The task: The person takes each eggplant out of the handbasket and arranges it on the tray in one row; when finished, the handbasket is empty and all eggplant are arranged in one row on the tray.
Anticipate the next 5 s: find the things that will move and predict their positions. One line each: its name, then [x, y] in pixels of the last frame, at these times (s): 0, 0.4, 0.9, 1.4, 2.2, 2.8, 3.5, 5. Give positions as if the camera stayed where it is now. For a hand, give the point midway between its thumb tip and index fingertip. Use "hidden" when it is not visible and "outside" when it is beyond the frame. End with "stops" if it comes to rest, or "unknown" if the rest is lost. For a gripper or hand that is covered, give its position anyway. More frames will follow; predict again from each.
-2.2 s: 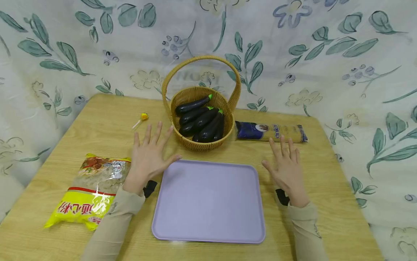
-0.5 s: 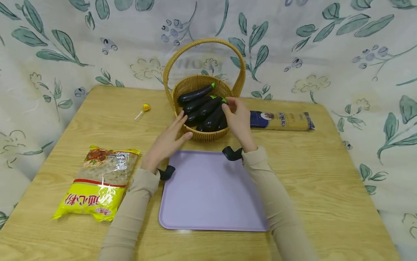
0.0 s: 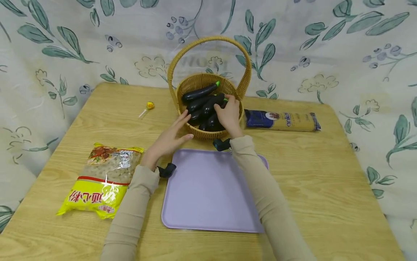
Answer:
dark eggplant with green stem: [214, 118] [212, 110] [213, 110] [206, 127] [188, 168] [177, 176] stops
dark eggplant with green stem: [207, 108] [207, 108] [207, 108] [207, 108] [207, 108] [207, 108] [207, 108] [212, 95]
right hand: [216, 100] [209, 99] [211, 95] [206, 106] [184, 143] [180, 151] [194, 127] [200, 97]

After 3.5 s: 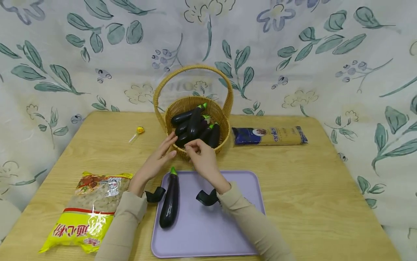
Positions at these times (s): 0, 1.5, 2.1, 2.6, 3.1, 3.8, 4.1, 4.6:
dark eggplant with green stem: [195, 120] [193, 119] [195, 118] [196, 124] [190, 144] [181, 175] [182, 183] [180, 190]
right hand: [181, 147] [188, 117] [194, 114] [199, 116] [193, 135] [181, 164] [181, 174] [178, 181]

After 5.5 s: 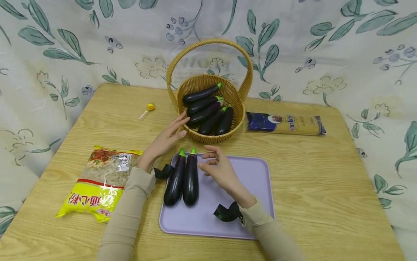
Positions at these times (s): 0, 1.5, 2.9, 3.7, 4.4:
dark eggplant with green stem: [225, 122] [223, 123] [217, 114] [223, 125] [218, 157]
right hand: [197, 154] [218, 102] [216, 98] [220, 106] [213, 136]

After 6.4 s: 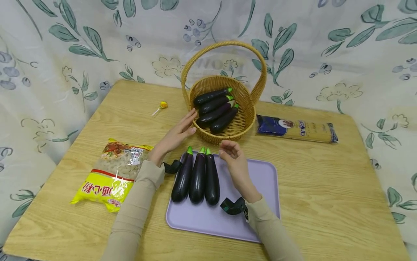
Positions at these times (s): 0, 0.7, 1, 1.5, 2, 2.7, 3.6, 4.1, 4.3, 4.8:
dark eggplant with green stem: [223, 120] [223, 120] [223, 120] [223, 120] [227, 121] [223, 113] [233, 124] [240, 145] [243, 151] [239, 167]
right hand: [216, 147] [230, 116] [231, 106] [225, 103] [223, 105] [225, 104] [232, 103] [238, 119] [242, 123] [236, 137]

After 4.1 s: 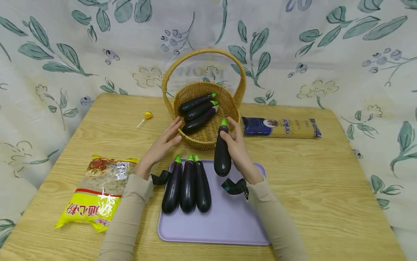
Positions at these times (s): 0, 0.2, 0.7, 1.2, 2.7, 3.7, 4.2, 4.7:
dark eggplant with green stem: [222, 150] [226, 156] [225, 172] [222, 180] [217, 186] stops
right hand: [221, 123] [226, 127] [221, 141] [216, 149] [220, 138] [212, 106] stops

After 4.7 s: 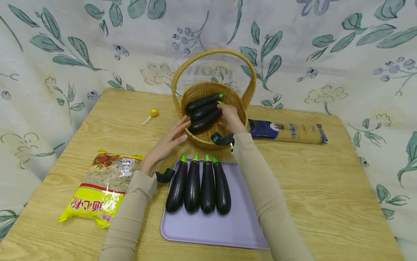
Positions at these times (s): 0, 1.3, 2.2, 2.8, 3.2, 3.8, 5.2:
purple eggplant with pale stem: [206, 120] [206, 117] [211, 112] [217, 115] [224, 113] [238, 126] [246, 178]
right hand: [217, 105] [205, 107] [214, 96] [221, 97] [227, 96] [241, 109] [243, 159]

